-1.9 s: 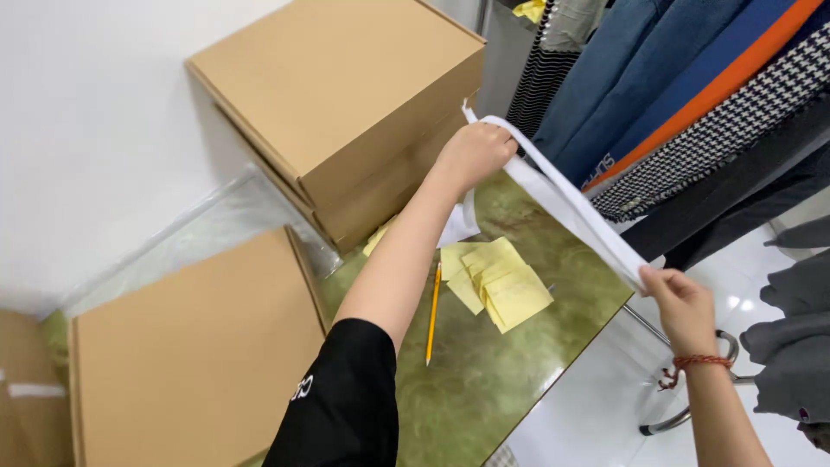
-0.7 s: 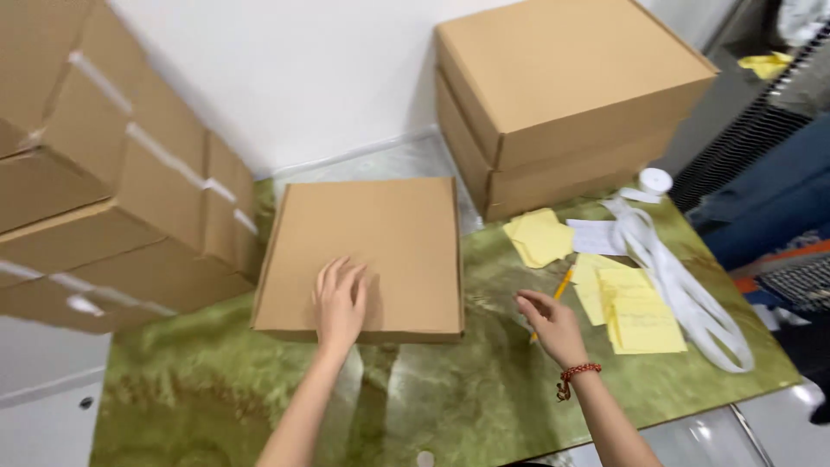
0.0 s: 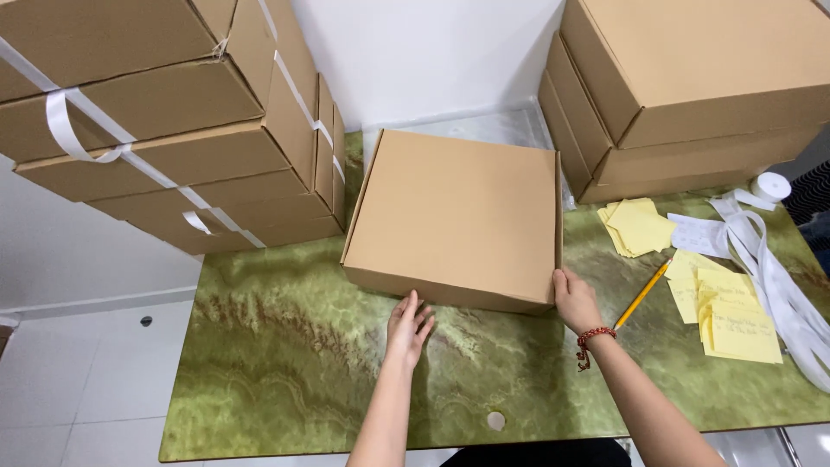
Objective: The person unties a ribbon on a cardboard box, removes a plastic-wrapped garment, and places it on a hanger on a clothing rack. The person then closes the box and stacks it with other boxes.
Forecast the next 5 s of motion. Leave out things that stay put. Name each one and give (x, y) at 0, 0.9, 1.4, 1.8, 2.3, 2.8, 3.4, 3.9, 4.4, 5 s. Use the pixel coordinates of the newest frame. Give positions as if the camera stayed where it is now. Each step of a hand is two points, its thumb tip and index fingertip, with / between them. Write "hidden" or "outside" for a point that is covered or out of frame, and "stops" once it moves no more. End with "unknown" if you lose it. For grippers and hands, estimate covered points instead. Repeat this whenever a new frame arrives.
cardboard box with hinged lid: (456, 223) (478, 277) (457, 275) (461, 281) (460, 291) stops
clear plastic zip bag: hidden (481, 329) (481, 329) (491, 327) (478, 328) (495, 312) (500, 303) (490, 297) (484, 302) (496, 375)
light grey T-shirt: hidden (477, 313) (477, 313) (491, 311) (490, 306) (493, 300) (489, 301) (480, 293) (474, 295) (455, 302)
left hand: (416, 290)/(412, 298) (425, 196)/(417, 200) (372, 158)/(350, 139) (416, 316)/(397, 299) (449, 349)/(436, 342) (420, 312)/(407, 288) (353, 243)/(355, 222) (361, 244)/(362, 223) (380, 247)/(383, 230) (623, 320)/(637, 286)
right hand: (554, 272)/(550, 269) (595, 283)/(590, 269) (613, 302)/(602, 285) (569, 313)/(563, 281) (555, 335)/(558, 279) (566, 279)/(565, 246) (609, 205)/(606, 181) (587, 250)/(597, 223) (540, 295)/(545, 300) (606, 239)/(591, 242)

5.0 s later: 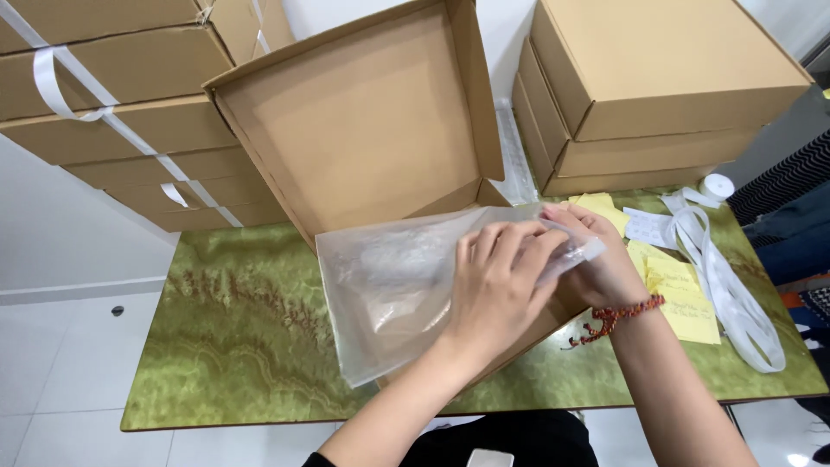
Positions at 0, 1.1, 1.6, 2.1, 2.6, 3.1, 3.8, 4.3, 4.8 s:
clear plastic zip bag: (421, 285) (404, 269) (436, 227) (440, 233) (459, 234) (459, 244) (515, 327) (527, 337) (512, 339)
light grey T-shirt: (409, 257) (400, 261) (433, 265) (443, 266) (433, 269) (423, 258) (432, 259) stops
left hand: (555, 272)/(564, 236) (523, 206)/(517, 213) (347, 264)/(338, 274) (382, 264)/(441, 235) (409, 229)/(419, 226) (419, 257)/(425, 253) (526, 373)/(556, 339) (554, 427)/(625, 388) (388, 297)/(395, 280)
right hand: (550, 209)/(539, 214) (585, 180)/(573, 179) (614, 138)/(613, 139) (597, 152)/(592, 157) (532, 223)/(569, 177) (510, 224)/(486, 221) (685, 300)/(653, 301) (484, 312)/(478, 277) (461, 257)/(436, 237)

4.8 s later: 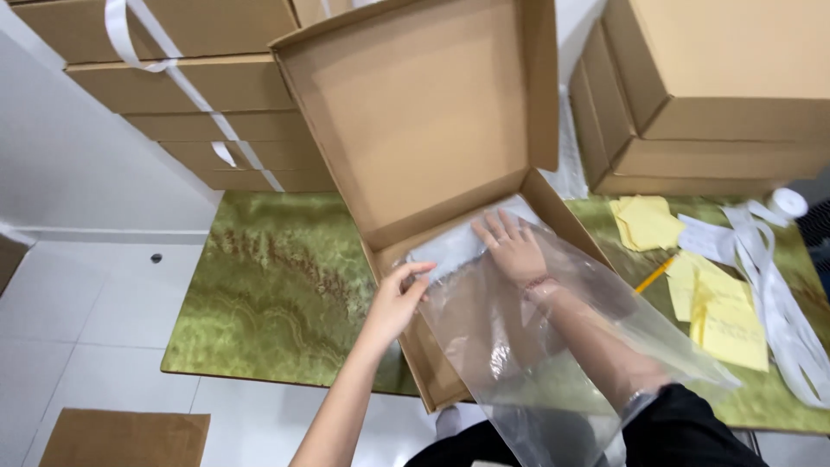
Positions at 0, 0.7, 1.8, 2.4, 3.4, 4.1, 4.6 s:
clear plastic zip bag: (545, 337) (593, 308) (557, 252) (531, 251) outside stops
light grey T-shirt: (469, 241) (484, 251) (656, 315) (799, 376) outside outside outside
left hand: (424, 280)/(432, 263) (447, 234)/(440, 221) (416, 189)/(412, 196) (410, 202)/(403, 184) outside outside outside
right hand: (497, 246)/(474, 223) (493, 229)/(483, 227) (702, 317)/(693, 300) (805, 411)/outside outside outside unknown

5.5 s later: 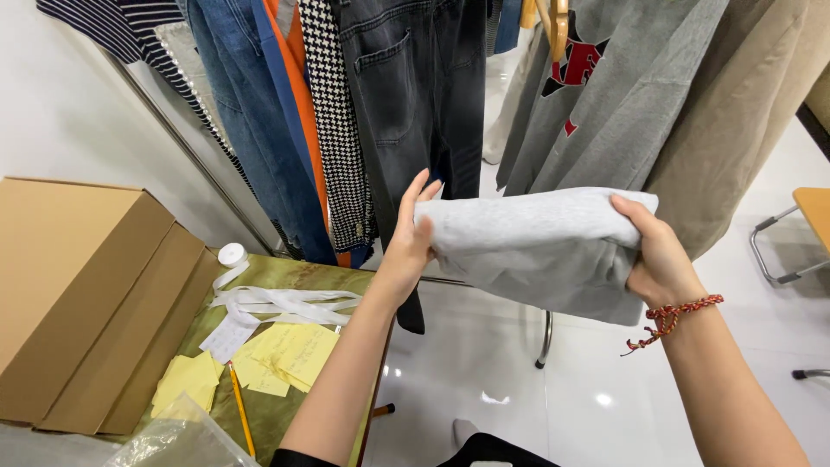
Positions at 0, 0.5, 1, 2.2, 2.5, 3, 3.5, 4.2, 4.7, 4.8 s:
light grey T-shirt: (538, 246) (541, 265) (518, 251) (554, 278) (538, 277) (551, 209) (569, 180) (533, 150) (532, 167) (537, 162)
left hand: (421, 214)/(425, 173) (453, 211)/(440, 205) (439, 209)/(443, 205) (520, 240)/(524, 229) (517, 238)/(505, 238) (538, 119)/(541, 138) (575, 99)/(573, 108) (541, 75)/(540, 89) (467, 43)/(465, 57) (485, 28)/(479, 44)
right hand: (613, 196)/(599, 202) (602, 237)/(633, 164) (597, 233)/(566, 214) (590, 201)/(558, 223) (587, 188)/(548, 214) (618, 148)/(600, 138) (587, 100)/(594, 55) (578, 87)/(570, 86) (686, 76)/(667, 97) (698, 24)/(681, 76)

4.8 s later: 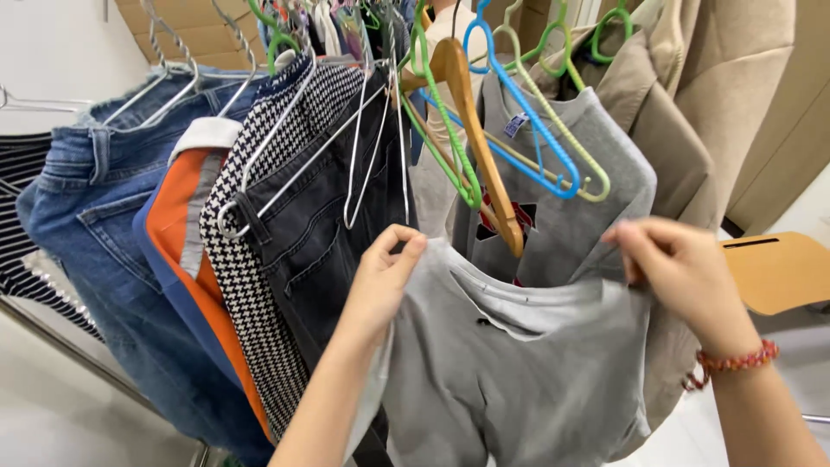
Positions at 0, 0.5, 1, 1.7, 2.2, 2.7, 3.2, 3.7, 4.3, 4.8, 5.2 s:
light grey T-shirt: (512, 376) (473, 346) (458, 365) (503, 430) (492, 404) (490, 397) (500, 424) (571, 441) (532, 407) (506, 388) (575, 425)
pale green plastic hanger: (538, 106) (519, 97) (576, 128) (686, 266) (575, 313) (586, 311) (587, 328) (553, 333) (500, 295) (490, 295) (544, 270)
left hand: (423, 238)/(420, 253) (489, 254)/(484, 260) (479, 265)/(474, 271) (526, 307)/(521, 313) (463, 294)/(464, 297) (413, 285)/(414, 292) (446, 305)/(440, 308) (461, 330)/(456, 338) (429, 305)/(426, 299) (421, 296)/(417, 292) (480, 282)/(475, 251)
right hand: (622, 226)/(622, 270) (495, 101)/(515, 70) (580, 113)/(581, 112) (694, 274)/(654, 300) (602, 308)/(575, 328) (607, 308)/(591, 330) (612, 318)/(603, 341) (579, 325)/(560, 317) (652, 397)/(654, 392) (649, 382)/(623, 356) (719, 404)/(661, 375)

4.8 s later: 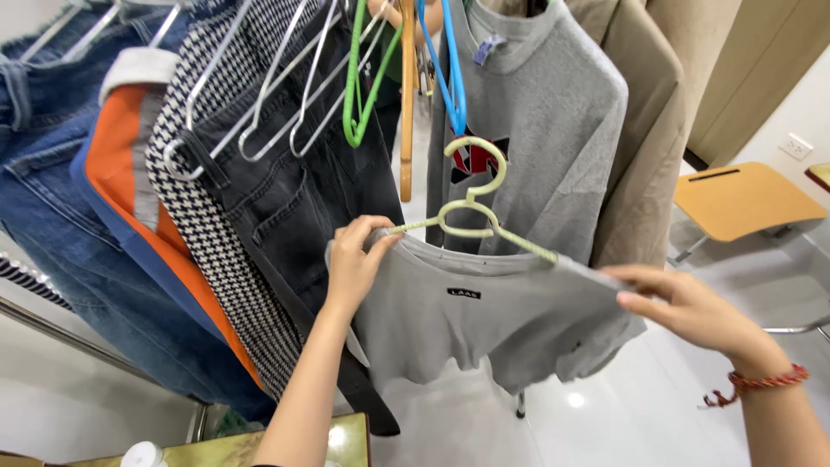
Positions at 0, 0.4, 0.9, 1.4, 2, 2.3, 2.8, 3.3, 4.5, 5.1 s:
light grey T-shirt: (486, 318) (551, 343) (542, 224) (488, 190) (460, 218) hidden hidden hidden hidden hidden
pale green plastic hanger: (467, 231) (519, 199) outside outside hidden hidden hidden hidden hidden hidden
left hand: (397, 236)/(393, 232) (456, 216)/(450, 186) (446, 213)/(461, 213) (428, 223)/(444, 225) (301, 356)/(310, 344) outside outside outside outside outside
right hand: (620, 298)/(595, 278) (683, 308)/(631, 289) (599, 108)/(572, 92) (509, 84)/(489, 69) (431, 316)/(419, 314) outside outside outside outside outside

